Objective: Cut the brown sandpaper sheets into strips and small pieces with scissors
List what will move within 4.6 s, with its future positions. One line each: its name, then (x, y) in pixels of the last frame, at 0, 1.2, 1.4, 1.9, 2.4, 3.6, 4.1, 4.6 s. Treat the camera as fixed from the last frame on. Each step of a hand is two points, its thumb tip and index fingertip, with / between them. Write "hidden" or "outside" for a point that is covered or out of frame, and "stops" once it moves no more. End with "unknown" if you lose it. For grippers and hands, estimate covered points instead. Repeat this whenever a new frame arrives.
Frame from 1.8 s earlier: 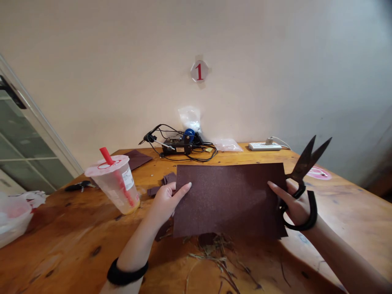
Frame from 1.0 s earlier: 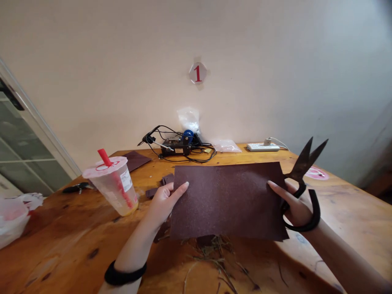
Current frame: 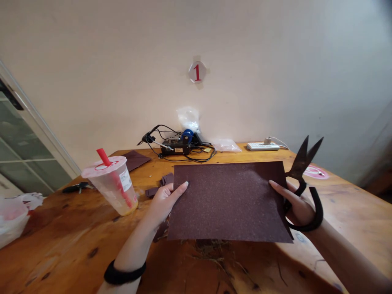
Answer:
brown sandpaper sheet: (230, 202) (230, 202) (231, 202) (230, 202) (230, 202) (195, 155) (199, 168) (202, 172)
large black-handled scissors: (295, 178) (294, 177) (295, 177) (294, 179) (294, 179) hidden (261, 193) (261, 194)
left hand: (193, 183)/(190, 192) (191, 183)/(190, 193) (192, 183)/(190, 193) (192, 183)/(190, 192) (192, 183)/(190, 193) (159, 166)/(161, 169) (164, 168)/(164, 172) (168, 171)/(167, 177)

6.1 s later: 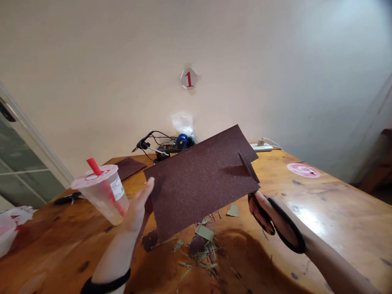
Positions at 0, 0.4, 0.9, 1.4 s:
brown sandpaper sheet: (200, 180) (206, 185) (205, 173) (193, 169)
large black-handled scissors: (257, 194) (261, 192) (258, 187) (262, 186)
left hand: (159, 178)/(164, 188) (174, 192)/(172, 199) (178, 186)/(167, 219) (175, 183)/(164, 212)
right hand: (252, 191)/(252, 213) (255, 195)/(257, 213) (249, 194)/(254, 206) (253, 190)/(256, 203)

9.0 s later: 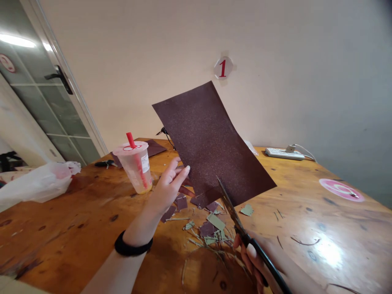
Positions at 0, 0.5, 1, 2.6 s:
brown sandpaper sheet: (211, 147) (211, 146) (212, 147) (201, 144)
left hand: (194, 169)/(189, 161) (193, 169)/(190, 162) (194, 169)/(190, 163) (190, 165)/(182, 157)
right hand: (240, 243)/(232, 256) (241, 242)/(236, 260) (239, 243)/(239, 262) (246, 266)/(233, 261)

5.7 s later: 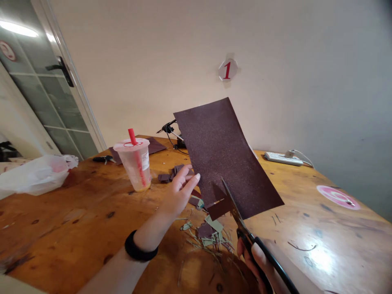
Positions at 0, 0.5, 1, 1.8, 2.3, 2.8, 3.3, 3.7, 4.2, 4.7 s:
brown sandpaper sheet: (224, 158) (223, 158) (222, 156) (219, 156) (220, 163) (226, 169) (224, 168) (224, 167) (222, 171) (225, 171)
left hand: (202, 174)/(201, 170) (202, 174)/(202, 170) (201, 174)/(199, 172) (200, 174)/(196, 170) (198, 176)/(193, 179) (202, 181)/(199, 184) (204, 180)/(200, 184) (202, 179)/(201, 183) (201, 183)/(196, 187) (205, 185)/(200, 189)

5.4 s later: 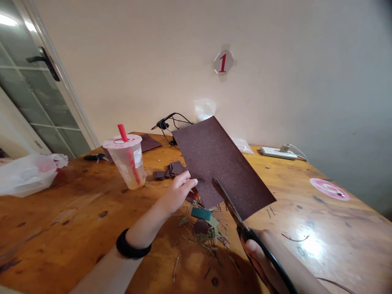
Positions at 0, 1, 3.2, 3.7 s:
brown sandpaper sheet: (220, 167) (203, 155) (217, 155) (224, 159)
large black-handled scissors: (243, 229) (275, 209) hidden (234, 228)
left hand: (200, 181)/(195, 185) (179, 165)/(177, 169) (195, 167)/(189, 182) (206, 178)/(198, 192)
right hand: (240, 236)/(253, 258) (256, 214)/(257, 225) unknown

